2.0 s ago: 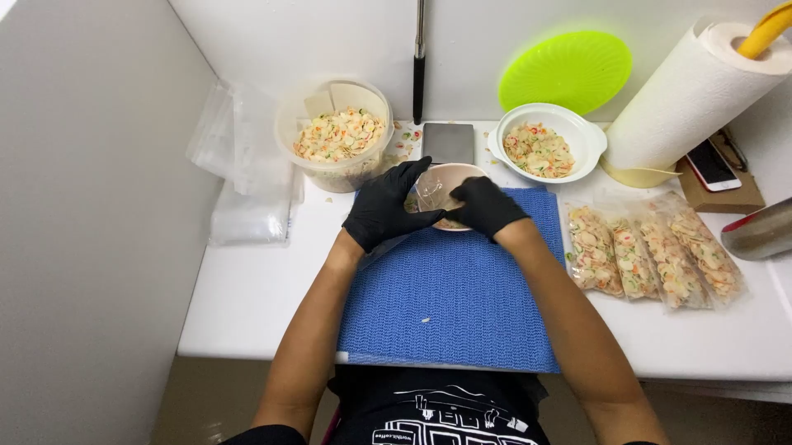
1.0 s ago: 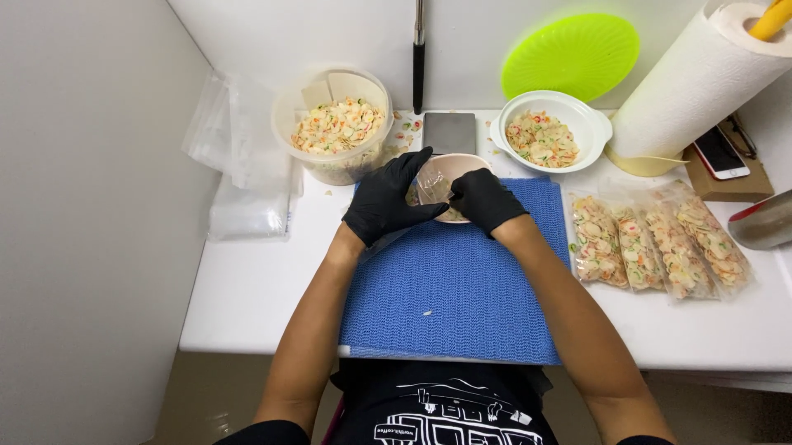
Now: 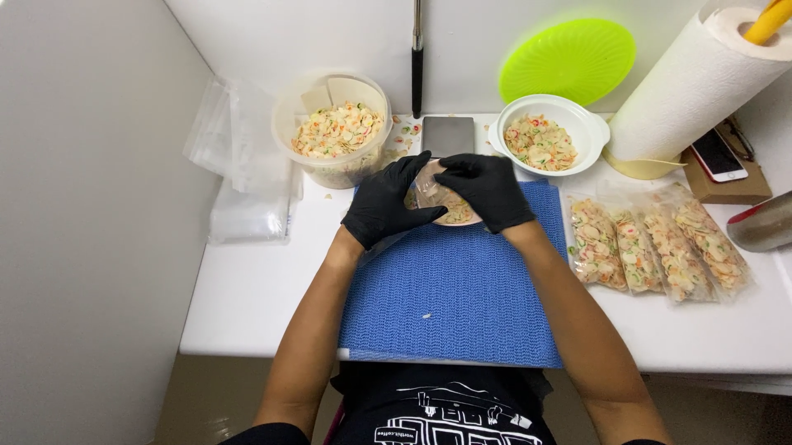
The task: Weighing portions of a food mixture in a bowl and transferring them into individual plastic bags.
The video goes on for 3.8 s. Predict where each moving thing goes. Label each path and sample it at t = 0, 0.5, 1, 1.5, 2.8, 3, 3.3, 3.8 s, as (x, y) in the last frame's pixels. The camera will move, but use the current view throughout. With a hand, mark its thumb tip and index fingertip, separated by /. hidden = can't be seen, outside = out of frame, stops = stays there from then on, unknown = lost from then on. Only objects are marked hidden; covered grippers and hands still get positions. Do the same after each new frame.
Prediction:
clear zip bag of food mixture: (417, 194) (419, 193) (414, 193) (418, 194) (423, 191) (422, 190) (397, 202) (397, 202)
left hand: (441, 209)/(430, 151) (441, 209)/(430, 152) (434, 206)/(424, 149) (440, 209)/(430, 150) (443, 212)/(426, 150) (447, 213)/(429, 145) (498, 271)/(499, 254) (515, 251)/(522, 221)
right hand: (436, 177)/(438, 163) (450, 204)/(451, 199) (457, 167)/(462, 158) (449, 198)/(449, 193) (457, 165)/(454, 160) (444, 213)/(448, 200) (456, 201)/(451, 198) (457, 199)/(452, 199)

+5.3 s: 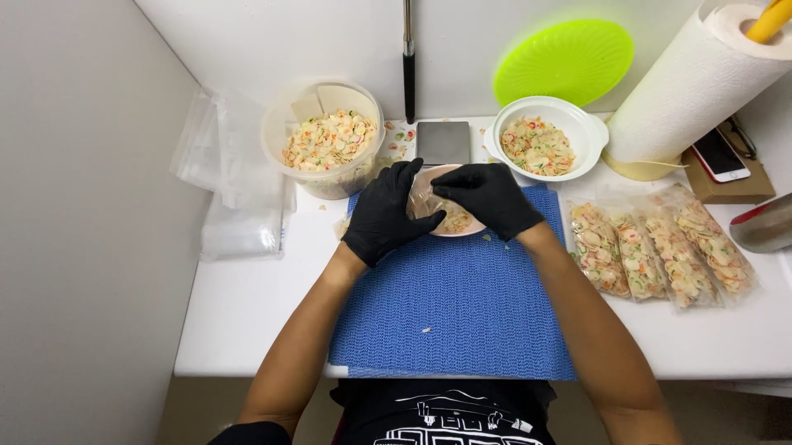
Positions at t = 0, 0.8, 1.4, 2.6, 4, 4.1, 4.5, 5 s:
clear zip bag of food mixture: (417, 200) (358, 194) (416, 201) stops
left hand: (445, 214)/(422, 157) (388, 174)/(353, 123) (444, 218)/(427, 156) (436, 211)/(421, 156) (442, 215)/(425, 160) (437, 208)/(426, 157) (441, 216)/(429, 159) (441, 218)/(427, 160)
right hand: (436, 193)/(435, 182) (443, 208)/(442, 194) (453, 174)/(452, 166) (445, 199)/(448, 181) (456, 189)/(450, 180) (448, 170)/(450, 161) (450, 205)/(452, 189) (434, 172)/(436, 165)

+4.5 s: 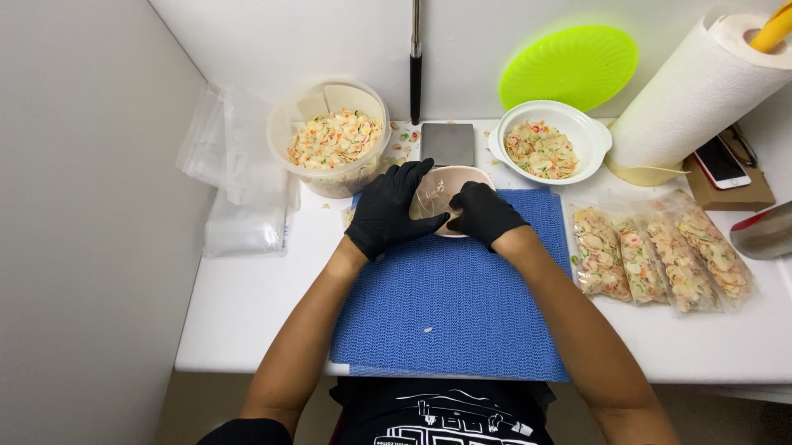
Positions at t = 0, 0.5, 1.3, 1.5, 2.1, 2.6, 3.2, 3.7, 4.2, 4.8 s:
pink plastic bowl: (452, 197) (452, 197) (452, 197) (452, 197) (456, 197) (461, 193) (525, 70) (503, 67) (485, 80) (487, 82)
clear zip bag of food mixture: (421, 200) (421, 200) (413, 195) (419, 198) (384, 189) (394, 197) (431, 194) (452, 189) (452, 186) (452, 183)
left hand: (445, 217)/(435, 160) (445, 219)/(433, 160) (440, 209)/(418, 151) (443, 213)/(427, 158) (413, 183)/(377, 126) (425, 193)/(384, 129) (457, 153)/(458, 117) (473, 157)/(474, 131) (455, 152)/(459, 127) (459, 151)/(471, 126)
right hand: (454, 206)/(457, 190) (440, 173)/(442, 166) (441, 215)/(444, 209) (458, 184)/(460, 176) (478, 190)/(498, 185) (483, 187)/(495, 183) (568, 64)/(582, 71) (545, 48)/(569, 57) (529, 52)/(546, 66) (538, 79)/(548, 79)

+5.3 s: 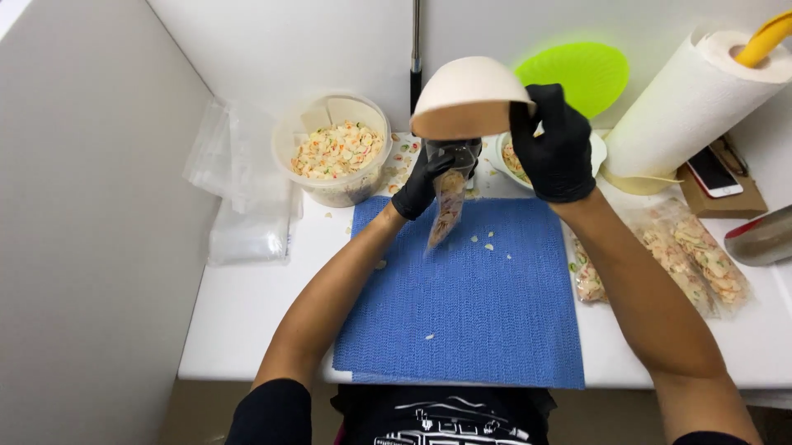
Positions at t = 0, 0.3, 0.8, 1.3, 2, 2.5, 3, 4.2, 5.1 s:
pink plastic bowl: (473, 99) (515, 69) (465, 125) (449, 131) stops
clear zip bag of food mixture: (449, 195) (449, 194) (379, 214) (380, 218) (388, 222) (407, 222) (442, 225) (456, 232) (455, 235)
left hand: (459, 155)/(473, 122) (461, 165)/(472, 120) (367, 204)/(372, 142) (373, 211)/(383, 155) (391, 208)/(390, 158) (426, 213)/(392, 160) (433, 197)/(418, 171) (441, 199)/(429, 197) (456, 221)/(450, 209)
right hand: (521, 101)/(524, 100) (560, 56)/(573, 68) (500, 126)/(505, 112) (471, 104)/(497, 78) (432, 195)/(424, 188) (435, 239)/(437, 215) (464, 215)/(468, 209) (478, 206)/(481, 211) (456, 217)/(465, 203)

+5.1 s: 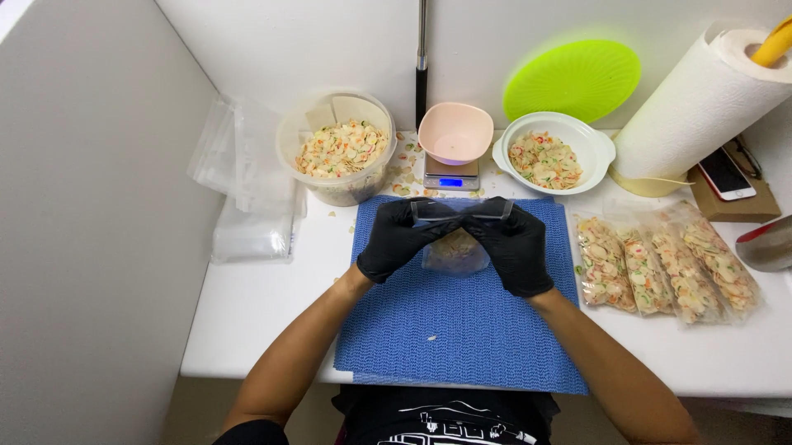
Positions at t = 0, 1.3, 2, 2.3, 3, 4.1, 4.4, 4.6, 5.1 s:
clear zip bag of food mixture: (457, 239) (496, 247) (697, 250) (688, 250) (672, 234) (697, 264) stops
left hand: (459, 224)/(452, 212) (500, 277)/(491, 248) (491, 275)/(505, 247) (488, 278)/(501, 247) (482, 270)/(495, 242) (366, 168)/(360, 134) (365, 162)/(365, 138) (358, 159)/(359, 136) (355, 151)/(355, 123)
right hand: (458, 221)/(468, 206) (529, 203)/(518, 208) (700, 182)/(715, 187) (681, 206)/(707, 191) (635, 228)/(678, 206) (406, 286)/(433, 291) stops

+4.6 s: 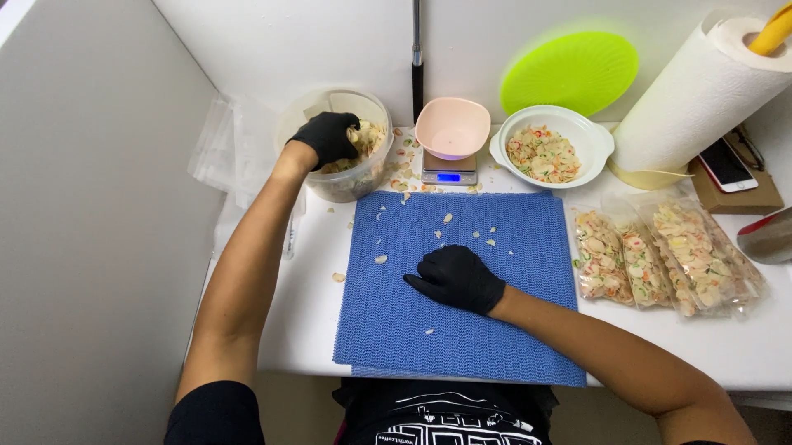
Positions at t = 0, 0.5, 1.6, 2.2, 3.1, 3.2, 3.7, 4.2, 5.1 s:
handful of dried food flakes: (360, 133) (351, 128) (341, 100) (351, 95) (474, 119) (456, 140) (451, 135) stops
left hand: (358, 154)/(359, 130) (355, 146)/(354, 118) (347, 121)/(345, 102) (355, 117)/(355, 100) (471, 117)/(478, 121) (461, 136)/(473, 116) (390, 87)/(395, 95) (366, 167)/(363, 137) (346, 155)/(348, 142)

